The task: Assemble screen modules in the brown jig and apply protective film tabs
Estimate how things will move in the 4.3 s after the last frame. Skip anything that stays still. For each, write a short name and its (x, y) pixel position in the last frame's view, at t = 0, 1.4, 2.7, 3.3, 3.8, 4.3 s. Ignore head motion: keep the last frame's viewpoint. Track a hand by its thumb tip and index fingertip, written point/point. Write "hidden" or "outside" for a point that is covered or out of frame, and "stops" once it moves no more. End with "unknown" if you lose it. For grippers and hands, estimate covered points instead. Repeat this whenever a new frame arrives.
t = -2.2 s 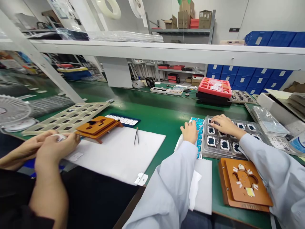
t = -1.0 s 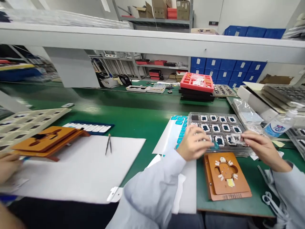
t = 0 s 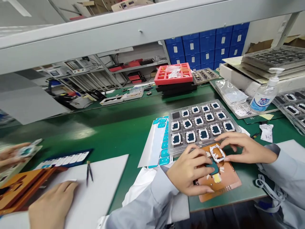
white-framed screen module: (217, 153) (212, 166) (185, 138) (184, 136) (175, 114) (107, 140)
teal protective film tab: (213, 168) (212, 166) (185, 138) (184, 137) hidden hidden
left hand: (215, 193)/(217, 173) (217, 181)/(209, 161) (181, 134)/(183, 130) (180, 136)/(183, 131) (170, 103)/(170, 103) (172, 114)/(169, 114)
right hand: (223, 159)/(220, 151) (218, 176)/(217, 168) (221, 148)/(222, 151) (231, 120)/(230, 119) (230, 122)/(228, 121) (231, 120)/(226, 119)

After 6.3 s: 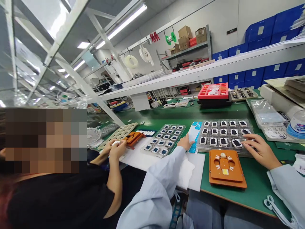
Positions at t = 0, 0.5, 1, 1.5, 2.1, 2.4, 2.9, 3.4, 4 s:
white-framed screen module: (213, 141) (213, 141) (213, 141) (213, 141) (213, 141) (213, 141) (214, 140) (213, 140) (219, 148)
white backing strip with teal tabs: (193, 135) (222, 134) (220, 126) (218, 129) (209, 124) (206, 124) stops
teal protective film tab: hidden hidden (241, 133) (239, 133) (222, 156) (221, 160) (221, 160) (221, 160) (219, 158)
left hand: (193, 139)/(190, 136) (201, 138)/(205, 128) (206, 127)/(212, 124) (207, 130)/(214, 128) (204, 133)/(211, 128) (205, 135)/(209, 131) (212, 140)/(213, 138) (214, 144)/(211, 143) (219, 146)/(219, 142)
right hand: (246, 144)/(241, 144) (245, 144)/(244, 132) (243, 142)/(242, 138) (238, 140)/(236, 134) (230, 158)/(225, 159) (230, 162)/(224, 163) (231, 165)/(223, 165) (229, 165)/(225, 165) (228, 159)/(220, 152)

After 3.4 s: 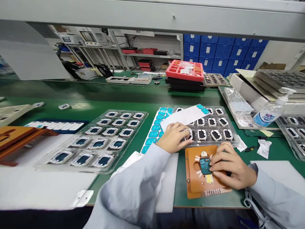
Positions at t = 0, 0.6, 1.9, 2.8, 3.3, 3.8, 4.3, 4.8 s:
white-framed screen module: (189, 135) (203, 149) (210, 157) (215, 157) (212, 163) (206, 165) (206, 166) (214, 164)
teal protective film tab: (205, 166) (205, 166) (205, 166) (205, 166) (205, 166) (205, 166) (206, 166) (213, 163)
left hand: (192, 141)/(187, 139) (208, 151)/(203, 142) (211, 163)/(207, 151) (200, 150)/(212, 149) (208, 174)/(202, 150) (212, 183)/(201, 157) (211, 180)/(200, 163) (220, 182)/(221, 151)
right hand: (216, 172)/(212, 172) (215, 164)/(207, 158) (214, 166)/(208, 159) (221, 159)/(215, 152) (216, 171)/(212, 161) (211, 174)/(208, 164) (211, 173)/(209, 166) (213, 175)/(216, 155)

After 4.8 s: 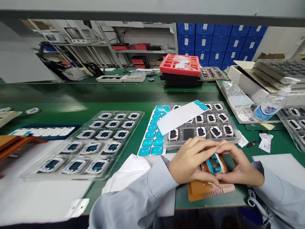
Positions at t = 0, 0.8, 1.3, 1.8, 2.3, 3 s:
white-framed screen module: (215, 164) (220, 157) (207, 150) (189, 133) stops
white backing strip with teal tabs: (182, 116) (182, 116) (182, 116) (182, 116) (186, 114) (206, 125)
teal protective film tab: (214, 164) (221, 157) hidden hidden hidden hidden
left hand: (223, 183)/(222, 149) (211, 161)/(215, 162) (211, 159)/(213, 141) (194, 138)/(190, 131) (184, 127)/(180, 114) (191, 131)/(191, 128)
right hand: (215, 175)/(217, 154) (226, 169)/(218, 149) (222, 165)/(214, 144) (221, 166)/(212, 157) (219, 159)/(214, 160) (226, 132)/(230, 120)

